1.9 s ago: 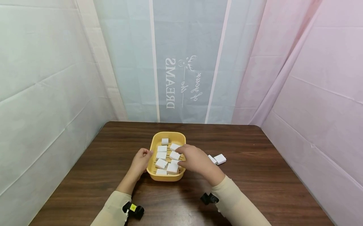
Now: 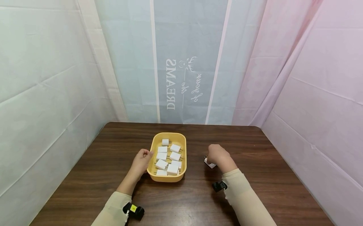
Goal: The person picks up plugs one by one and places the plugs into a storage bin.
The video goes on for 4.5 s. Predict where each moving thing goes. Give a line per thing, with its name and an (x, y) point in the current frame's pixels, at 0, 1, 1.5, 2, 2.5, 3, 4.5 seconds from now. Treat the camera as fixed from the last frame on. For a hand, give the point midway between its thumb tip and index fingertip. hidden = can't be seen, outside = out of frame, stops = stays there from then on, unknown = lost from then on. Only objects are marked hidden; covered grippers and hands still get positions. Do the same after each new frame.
white plug adapter: (210, 163) hidden hidden (204, 156) (203, 154) (201, 152) (179, 153)
right hand: (213, 161) (211, 159) (209, 159) (211, 157) (210, 156) (206, 154) (181, 155)

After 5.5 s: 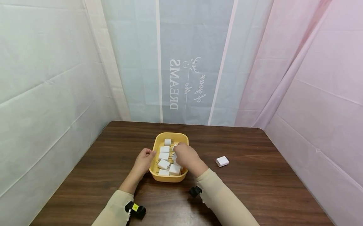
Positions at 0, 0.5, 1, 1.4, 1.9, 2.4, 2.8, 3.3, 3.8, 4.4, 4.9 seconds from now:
right hand: (179, 158) (179, 159) (179, 160) (178, 159) (181, 158) (188, 159) (201, 159) (211, 156) (220, 160) (223, 161) (224, 162)

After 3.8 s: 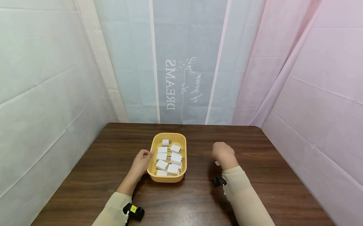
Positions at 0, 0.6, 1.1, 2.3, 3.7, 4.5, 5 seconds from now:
white plug adapter: (218, 163) (217, 162) (217, 162) (204, 156) (186, 151) (168, 156) (161, 162)
right hand: (218, 159) (220, 160) (221, 161) (210, 158) (189, 155) (171, 160) (165, 166)

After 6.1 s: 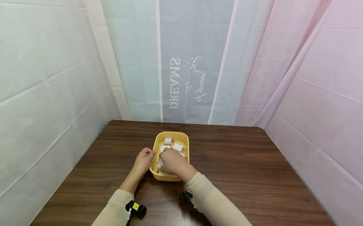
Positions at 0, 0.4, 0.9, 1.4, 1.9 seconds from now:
right hand: (164, 167) (164, 167) (164, 166) (165, 160) (172, 158)

